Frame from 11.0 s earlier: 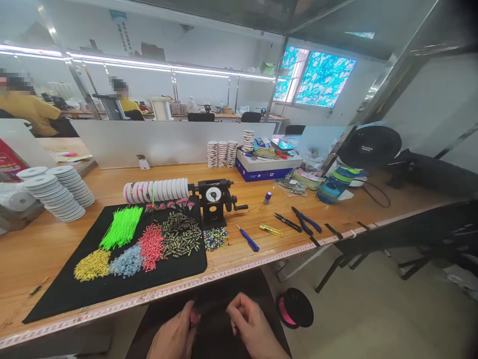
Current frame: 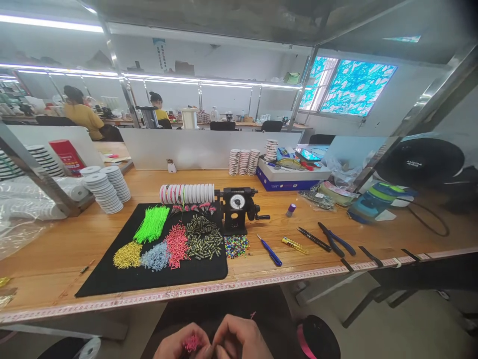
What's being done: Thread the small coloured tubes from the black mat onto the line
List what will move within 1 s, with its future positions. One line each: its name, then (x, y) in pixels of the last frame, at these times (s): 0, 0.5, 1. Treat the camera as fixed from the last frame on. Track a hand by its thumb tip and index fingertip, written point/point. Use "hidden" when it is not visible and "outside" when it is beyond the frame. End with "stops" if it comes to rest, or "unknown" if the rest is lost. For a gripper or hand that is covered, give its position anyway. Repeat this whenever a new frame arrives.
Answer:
thin fishing line: (212, 345) (230, 309) (250, 289)
right hand: (224, 351)/(218, 350) (232, 314)/(231, 319) (252, 292)/(252, 298)

